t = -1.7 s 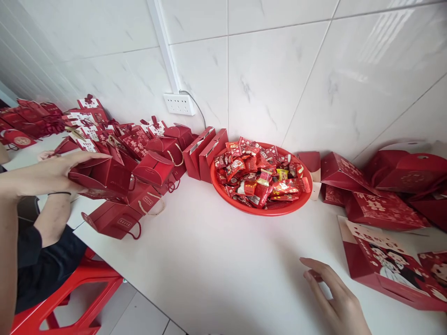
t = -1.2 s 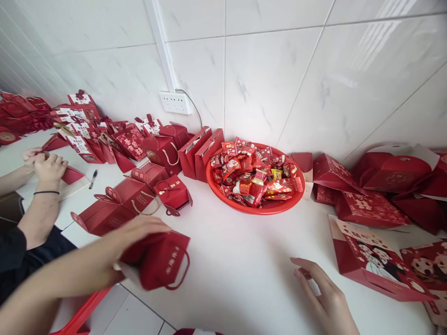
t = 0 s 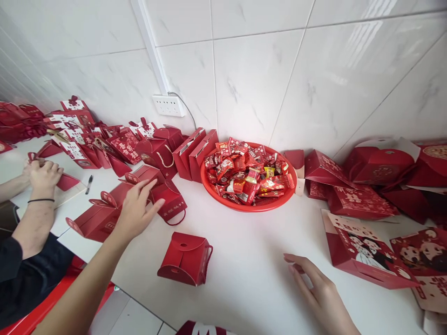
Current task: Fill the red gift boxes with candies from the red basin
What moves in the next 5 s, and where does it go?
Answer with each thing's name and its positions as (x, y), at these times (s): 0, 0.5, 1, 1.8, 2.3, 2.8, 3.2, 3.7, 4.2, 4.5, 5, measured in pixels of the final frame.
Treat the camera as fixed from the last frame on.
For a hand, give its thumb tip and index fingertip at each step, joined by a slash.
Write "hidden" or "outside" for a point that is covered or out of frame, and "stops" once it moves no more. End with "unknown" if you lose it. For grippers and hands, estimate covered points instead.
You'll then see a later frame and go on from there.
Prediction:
small dark red gift box with red cord: (168, 199) (177, 195) (115, 159) (127, 162) (114, 161) (116, 158) (118, 155) (115, 160) (124, 158) stops
left hand: (163, 199)/(157, 182) (177, 203)/(174, 185) (115, 165)/(102, 143) (125, 157)/(121, 144) (118, 168)/(94, 144) unknown

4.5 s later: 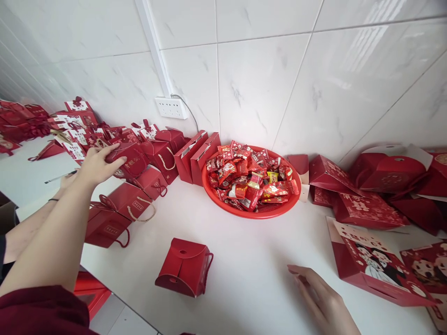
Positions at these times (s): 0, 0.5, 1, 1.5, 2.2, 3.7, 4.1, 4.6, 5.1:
small dark red gift box with red cord: (127, 160) (126, 163) (189, 208) (185, 214) (176, 211) (126, 168) (134, 171) stops
small pinkish-red gift box: (152, 181) (152, 181) (152, 181) (147, 182) (148, 184) (147, 190) stops
left hand: (125, 157)/(118, 144) (123, 157)/(118, 144) (187, 211)/(189, 188) (133, 180)/(131, 175) (152, 175)/(146, 167) (119, 155)/(126, 170) (136, 160)/(138, 167) unknown
right hand: (299, 282)/(293, 273) (301, 281)/(294, 273) (274, 281)/(263, 273) (238, 251)/(227, 244) (163, 227)/(173, 203) (126, 182)/(128, 162) (141, 201)/(139, 180) (236, 281)/(225, 265) (245, 282)/(233, 271)

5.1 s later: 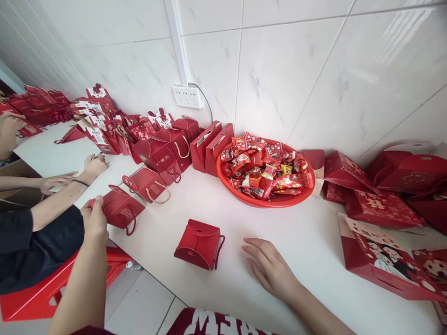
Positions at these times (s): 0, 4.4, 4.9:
red gift box with rounded flaps and red cord: (199, 244) hidden (133, 170)

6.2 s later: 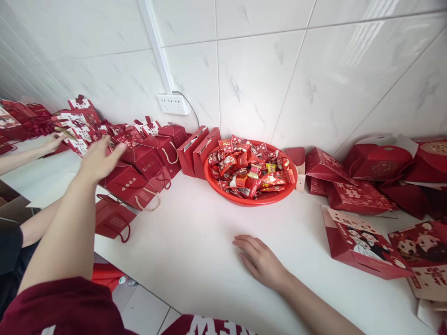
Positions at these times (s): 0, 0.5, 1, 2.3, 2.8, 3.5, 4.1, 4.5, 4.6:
red gift box with white interior: (379, 159) (379, 159) (379, 159) (375, 150) (362, 163) (274, 244) (267, 242) (265, 244) (264, 239)
right hand: (245, 254)/(234, 245) (244, 255)/(234, 246) (257, 238)/(248, 228) (387, 147)/(395, 135) (441, 170)/(431, 169) (304, 239)/(308, 248) (288, 233)/(282, 231) (274, 272)/(273, 235) (271, 262)/(273, 246)

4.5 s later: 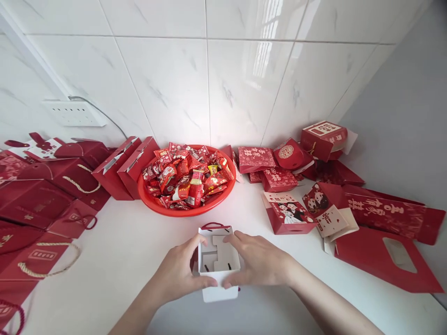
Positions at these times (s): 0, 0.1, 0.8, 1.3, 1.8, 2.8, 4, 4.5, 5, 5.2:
red gift box with white interior: (218, 258) (218, 252) (222, 262) (225, 265) (222, 258) (205, 247) (207, 247) (213, 250) stops
left hand: (215, 282)/(207, 251) (214, 281)/(206, 254) (222, 289)/(204, 269) (224, 289)/(213, 228) (220, 283)/(212, 229) (207, 278)/(200, 225) (211, 277)/(200, 220) (177, 242)/(182, 227) (170, 191)/(172, 172) (175, 199)/(174, 202)
right hand: (225, 290)/(224, 244) (223, 278)/(227, 256) (228, 239)/(219, 228) (223, 235)/(218, 237) (234, 218)/(218, 230) (193, 183)/(177, 182) unknown

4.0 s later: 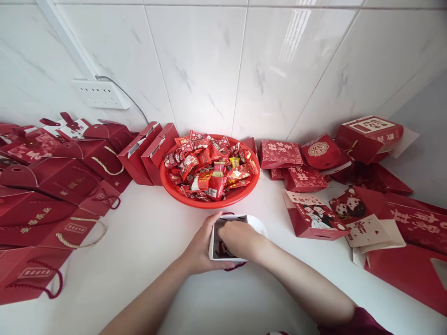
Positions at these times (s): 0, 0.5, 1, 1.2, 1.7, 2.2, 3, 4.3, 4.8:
dark red candy with white emblem: hidden hidden hidden (194, 189) (198, 187) (198, 188) (238, 213) (235, 254) (235, 254)
left hand: (232, 270)/(221, 212) (201, 232)/(206, 217) (193, 179)/(195, 160) (198, 188)/(196, 190) (194, 193)/(201, 181) (203, 188)/(193, 194) (207, 198)/(212, 199) (198, 191)/(189, 186) (195, 189)/(191, 170)

